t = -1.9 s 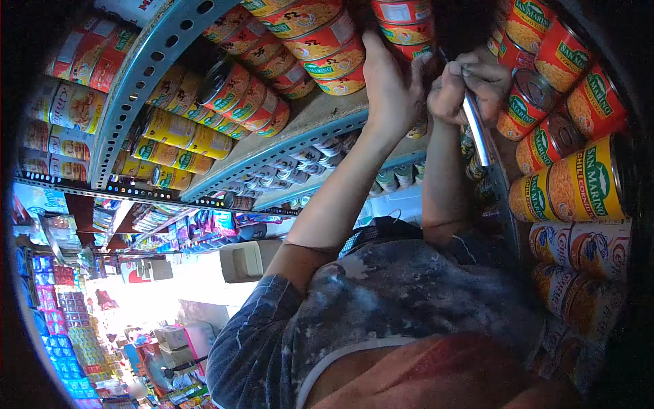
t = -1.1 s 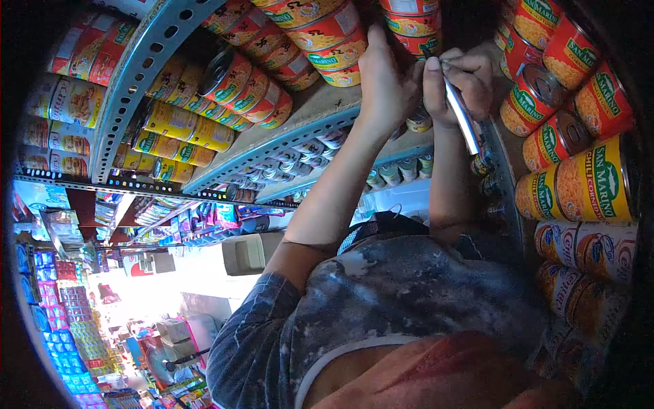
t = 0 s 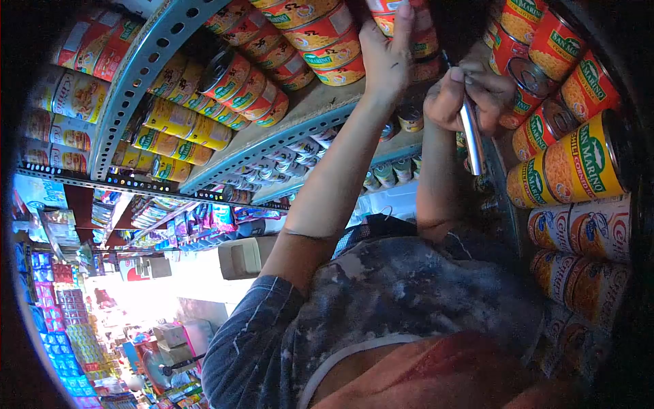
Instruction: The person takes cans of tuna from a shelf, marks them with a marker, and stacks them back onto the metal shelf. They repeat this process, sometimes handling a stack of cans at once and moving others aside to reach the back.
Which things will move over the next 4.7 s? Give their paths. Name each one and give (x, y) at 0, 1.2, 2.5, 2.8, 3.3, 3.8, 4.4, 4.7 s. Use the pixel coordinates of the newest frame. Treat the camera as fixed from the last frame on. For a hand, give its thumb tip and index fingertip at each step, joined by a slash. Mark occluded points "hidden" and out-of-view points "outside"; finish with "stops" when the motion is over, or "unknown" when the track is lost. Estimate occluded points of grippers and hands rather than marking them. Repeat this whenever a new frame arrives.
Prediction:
silver marker: (468, 125) hidden (479, 113) (482, 115) (487, 159) (452, 145) (450, 137) (452, 137)
left hand: (407, 3)/(412, 7) (376, 3)/(406, 11) (372, 4)/(402, 11) (367, 5)/(399, 7) outside outside/(422, 6) outside/(417, 8) outside/(422, 10)
right hand: (457, 69)/(469, 81) (445, 47)/(452, 59) (449, 51)/(457, 62) (455, 52)/(462, 62) (470, 100)/(485, 114) (435, 92)/(447, 104) (434, 81)/(444, 94) (434, 79)/(445, 93)

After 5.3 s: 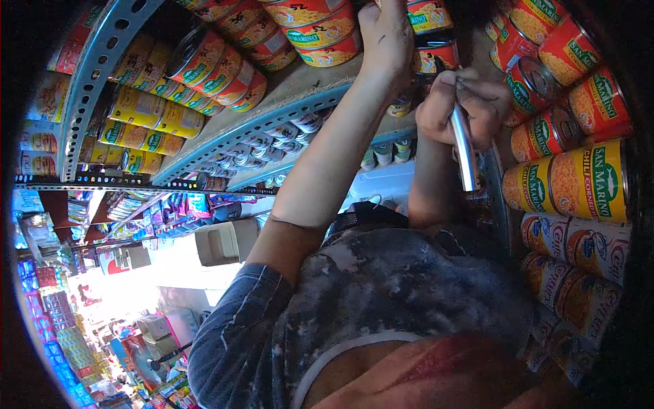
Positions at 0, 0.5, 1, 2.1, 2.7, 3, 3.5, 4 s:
silver marker: (461, 137) (459, 135) (461, 137) (490, 137) (480, 97) (451, 66) (425, 46) (433, 46)
stack of flat red tuna cans: (429, 19) (429, 19) (429, 19) (423, 17) (410, 8) (410, 8) stops
left hand: outside outside outside outside/(418, 3) (441, 34)/(395, 10) (426, 57)/(366, 3) (342, 115)/(324, 86) (337, 111)/(323, 88)
right hand: (450, 71)/(458, 89) (444, 67)/(454, 86) (448, 71)/(458, 89) (487, 121)/(512, 111) (471, 47)/(483, 29) (423, 19)/(454, 4) (384, 31)/(435, 1) (389, 34)/(433, 1)

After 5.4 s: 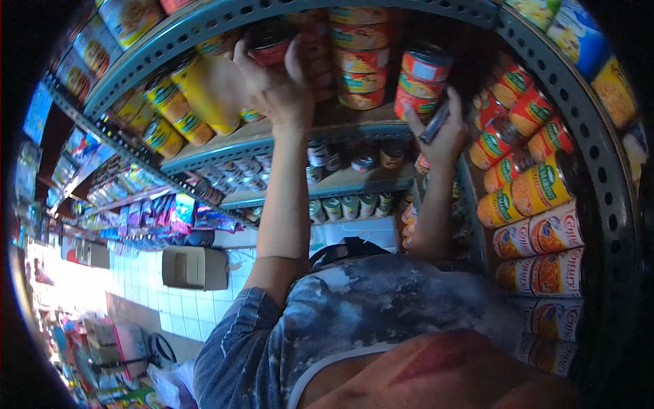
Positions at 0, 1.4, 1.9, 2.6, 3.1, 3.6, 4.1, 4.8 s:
silver marker: (435, 122) (429, 126) (428, 126) (422, 120) (427, 118) (429, 115) (421, 106) (421, 83)
stack of flat red tuna cans: (420, 88) (409, 93) (408, 91) hidden hidden (412, 81) (409, 76) (418, 62)
flat red tuna can: (272, 43) (231, 65) (255, 56) (404, 77) (426, 65) (420, 40) (417, 35) hidden
stack of flat red tuna cans: (276, 83) (276, 83) (276, 83) (276, 83) (276, 83) (276, 83) (287, 93) (297, 83)
left hand: (301, 41)/(240, 41) (279, 59)/(204, 92) (273, 57)/(220, 59) (427, 102)/(395, 67) (440, 64)/(423, 47) (322, 107)/(276, 98) (303, 103)/(248, 82) (344, 122)/(274, 92)
right hand: (406, 109)/(445, 86) (396, 114)/(434, 86) (395, 112)/(434, 85) (431, 89)/(431, 80) (407, 102)/(440, 77) (399, 110)/(437, 78) (390, 105)/(428, 78) (404, 82)/(431, 72)

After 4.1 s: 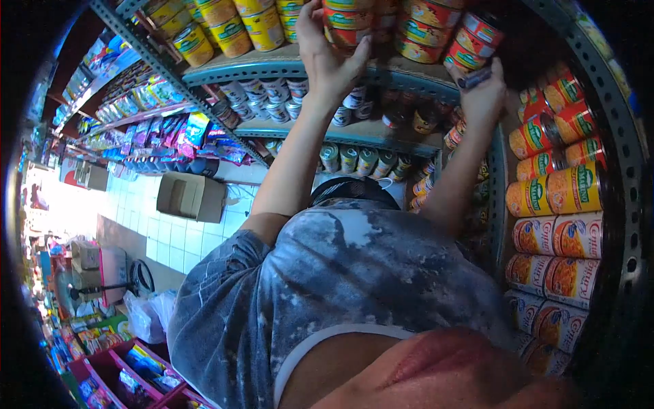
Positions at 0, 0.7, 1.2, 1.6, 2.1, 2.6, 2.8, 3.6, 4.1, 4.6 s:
silver marker: (475, 78) (478, 58) (498, 66) (534, 115) (521, 100) (496, 97) (495, 91) (521, 79) hidden hidden
stack of flat red tuna cans: (347, 20) (365, 13) (429, 35) (503, 67) (528, 63) (513, 62) (512, 60) (513, 63) hidden hidden
left hand: (365, 32)/outside (403, 62)/(340, 12) (447, 93)/(400, 26) (492, 118)/(470, 52) (509, 103)/(502, 54) (463, 96)/(471, 69) (446, 89)/(452, 67) (364, 70)/(360, 59) (368, 70)/(366, 61) (372, 68)/(369, 61)
right hand: (447, 66)/(488, 55) (463, 52)/(490, 52) (468, 54)/(494, 43) (542, 76)/(548, 67) (504, 67)/(557, 71) (478, 71)/(536, 79) (476, 66)/(528, 75) (498, 66)/(521, 63) (515, 40)/(509, 33) (518, 30)/(514, 37)

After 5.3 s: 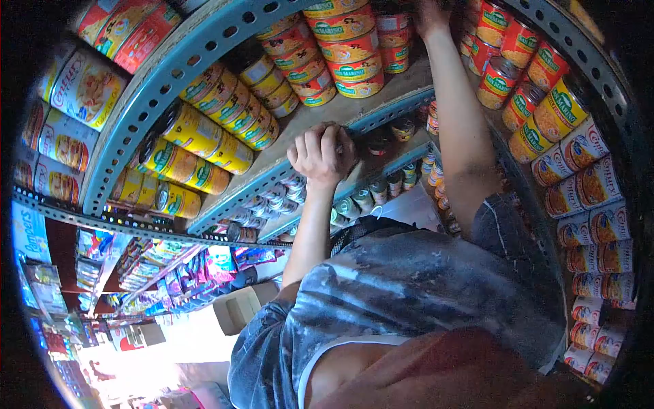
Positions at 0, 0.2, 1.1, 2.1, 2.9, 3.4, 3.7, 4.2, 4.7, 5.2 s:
silver marker: hidden (434, 16) hidden (419, 26) (529, 190) (504, 157) (497, 158) (460, 159) (415, 210) (386, 290)
tall red tuna can: (498, 83) (498, 83) (498, 83) (498, 83) (487, 76) (438, 84) (434, 108) (402, 132) (376, 169) (348, 238)
left hand: (338, 129)/(333, 128) (339, 130)/(332, 126) (329, 76)/(272, 64) (335, 81)/(284, 71) (502, 91)/(487, 64) (423, 67)/(449, 79) (419, 92)/(439, 98) (390, 121)/(405, 113) (361, 165)/(376, 148) (298, 230)/(339, 200)
right hand: outside outside (401, 2)/outside outside (539, 201)/(548, 168) (510, 152)/(517, 127) (500, 152)/(501, 128) (463, 152)/(452, 120) (416, 210)/(401, 169) (357, 266)/(377, 261)

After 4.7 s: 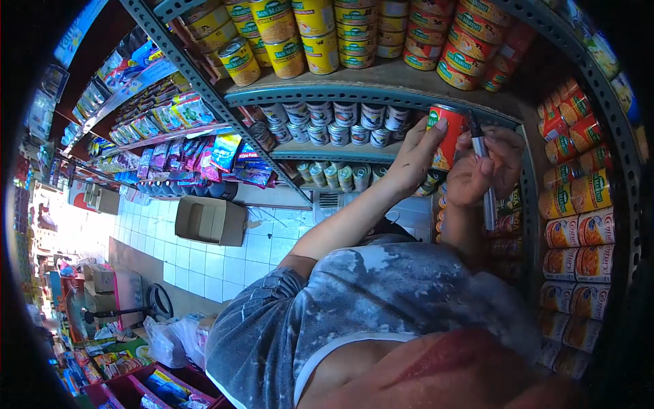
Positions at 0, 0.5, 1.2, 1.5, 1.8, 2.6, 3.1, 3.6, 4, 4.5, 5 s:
silver marker: (483, 169) (437, 216) (447, 237) (459, 226) (466, 219) (449, 207) (476, 206) (530, 206) (543, 190) (540, 186) (533, 194)
tall red tuna can: (445, 137) (400, 171) (427, 167) (440, 163) (443, 159) (424, 150) (432, 144) (490, 107) (525, 94) (523, 91) (521, 88)
left hand: (441, 123)/(454, 122) (368, 132)/(409, 136) (401, 129)/(438, 129) (417, 124)/(451, 124) (419, 119)/(452, 121) (397, 110)/(433, 112) (409, 102)/(446, 123) (506, 119)/(494, 94) (526, 111)/(525, 73) (525, 104)/(534, 74) (553, 124)/(558, 97)
right hand: (489, 165)/(487, 134) (424, 180)/(449, 182) (432, 179)/(444, 191) (444, 169)/(458, 184) (450, 163)/(464, 178) (435, 151)/(449, 166) (468, 164)/(491, 177) (529, 170)/(543, 181) (540, 156)/(551, 166) (532, 153)/(544, 161) (527, 161)/(538, 170)

